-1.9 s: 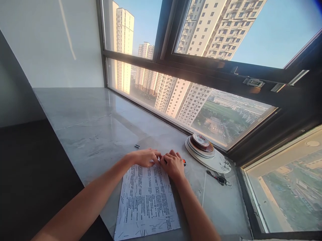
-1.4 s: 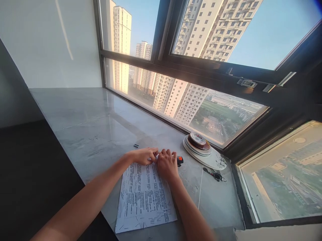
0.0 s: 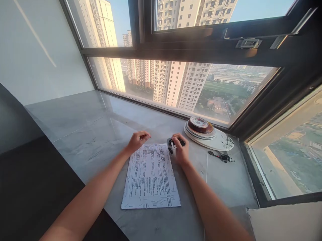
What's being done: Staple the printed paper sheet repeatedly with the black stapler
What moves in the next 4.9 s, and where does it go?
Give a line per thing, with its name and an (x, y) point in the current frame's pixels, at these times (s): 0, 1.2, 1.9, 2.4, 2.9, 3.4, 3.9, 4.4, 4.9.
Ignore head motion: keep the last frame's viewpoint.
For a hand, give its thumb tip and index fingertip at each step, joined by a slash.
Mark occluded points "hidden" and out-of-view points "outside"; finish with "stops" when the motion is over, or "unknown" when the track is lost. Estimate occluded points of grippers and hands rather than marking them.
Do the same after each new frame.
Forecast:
black stapler: (174, 144) (159, 155) (155, 155) (158, 148) (157, 150) (157, 149) (155, 150) (160, 140) (164, 141)
printed paper sheet: (151, 175) (150, 178) (137, 178) (145, 170) (142, 172) stops
left hand: (150, 136)/(151, 139) (148, 142)/(150, 145) (145, 145)/(150, 146) (148, 140)/(150, 141) (146, 139)/(148, 140) (146, 138)/(148, 139) (145, 137)/(147, 139) (143, 128)/(151, 134) (142, 133)/(144, 131)
right hand: (175, 137)/(175, 142) (153, 167)/(153, 147) (152, 157)/(154, 147) (157, 148)/(159, 142) (166, 143)/(160, 142) (166, 144)/(158, 143) (158, 147)/(155, 142) (163, 144)/(160, 141) (163, 142)/(164, 139)

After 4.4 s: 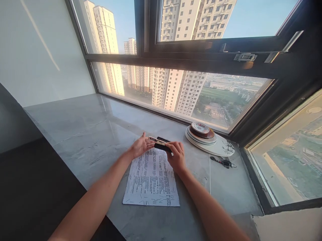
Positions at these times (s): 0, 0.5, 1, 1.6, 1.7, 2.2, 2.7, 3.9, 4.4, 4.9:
black stapler: (163, 145) (167, 146) (157, 157) stops
strip of staples: hidden (142, 142) (149, 138) (151, 141) (152, 141) (154, 144) (154, 142) hidden hidden (136, 139)
left hand: (147, 132)/(154, 138) (145, 137)/(147, 136) (153, 138)/(154, 133) (158, 146)/(156, 138) (158, 146)/(157, 139) (158, 146)/(156, 140) (158, 146)/(156, 139) (158, 146)/(156, 139) (130, 138)/(133, 136) (135, 140)/(136, 140)
right hand: (167, 149)/(163, 146) (167, 147)/(168, 144) (162, 151)/(158, 148) (160, 152)/(155, 143) (160, 152)/(155, 143) (159, 153)/(154, 144) (159, 152)/(155, 144) (161, 152)/(156, 145) (178, 141)/(173, 143) (175, 145)/(172, 144)

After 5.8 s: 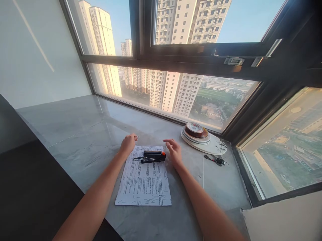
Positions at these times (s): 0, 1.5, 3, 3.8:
black stapler: (153, 157) (159, 148) stops
left hand: (136, 137)/(138, 140) (148, 145)/(150, 144) (149, 147)/(153, 141) (147, 147)/(151, 141)
right hand: (167, 143)/(162, 142) (159, 150)/(158, 145) stops

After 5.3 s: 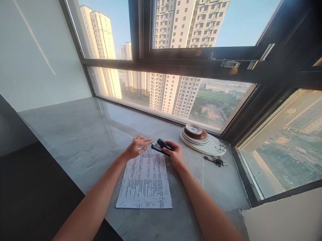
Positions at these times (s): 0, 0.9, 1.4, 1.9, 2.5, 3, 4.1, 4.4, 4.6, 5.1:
black stapler: (163, 147) (149, 161) (161, 163) (159, 165) (159, 165) (157, 161) (156, 160) (160, 156) (167, 146) (172, 144)
printed paper sheet: (145, 179) (145, 179) (145, 179) (145, 179) (149, 187) (151, 180) (152, 179) (154, 179) (154, 179) (152, 176)
left hand: (147, 147)/(153, 143) (128, 135)/(128, 136) (121, 135)/(119, 138) (123, 136)/(121, 139) (148, 147)/(152, 148) (142, 145)/(144, 145) (148, 150)/(148, 150) (148, 150)/(147, 150) (147, 150)/(147, 150) (146, 146)/(147, 147)
right hand: (163, 148)/(164, 143) (152, 164)/(149, 156) (167, 149)/(163, 157) (166, 147)/(164, 149) (162, 152)/(159, 153) (164, 147)/(158, 152) (157, 165)/(156, 156) (161, 157)/(160, 150) (168, 146)/(168, 142) (175, 145)/(174, 141)

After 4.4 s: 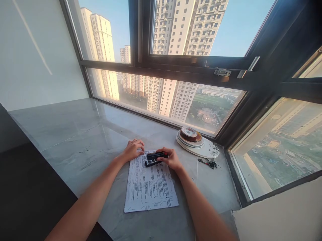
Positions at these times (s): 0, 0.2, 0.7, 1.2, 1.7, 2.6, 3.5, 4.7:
black stapler: (156, 159) (163, 148) (169, 147) (167, 149) (167, 151) (164, 151) stops
right hand: (157, 159)/(156, 153) (165, 148)/(164, 144) (171, 147)/(170, 143) (172, 144)/(167, 145) (168, 145)/(167, 149) (164, 147)/(162, 151) stops

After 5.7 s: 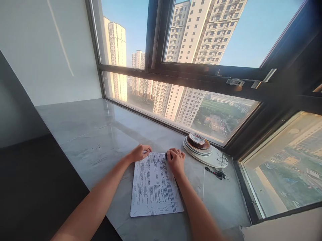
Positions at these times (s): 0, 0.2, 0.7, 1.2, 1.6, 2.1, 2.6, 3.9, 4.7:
black stapler: (170, 156) (171, 155) (180, 158) (175, 163) (159, 170) (159, 165) (159, 166) (163, 160) (160, 153)
left hand: (149, 153)/(152, 154) (150, 153)/(151, 154) (151, 159)/(153, 158) (153, 160)/(156, 158) (151, 157)/(156, 157) (149, 155)/(153, 154) (151, 155)/(158, 157) (145, 139)/(154, 149) (147, 139)/(154, 145)
right hand: (169, 152)/(167, 156) (172, 149)/(172, 154) (194, 151)/(185, 156) (187, 151)/(181, 157) (165, 150)/(161, 159) (166, 156)/(161, 157) (163, 162)/(159, 158) (171, 156)/(166, 154) (161, 158)/(157, 153)

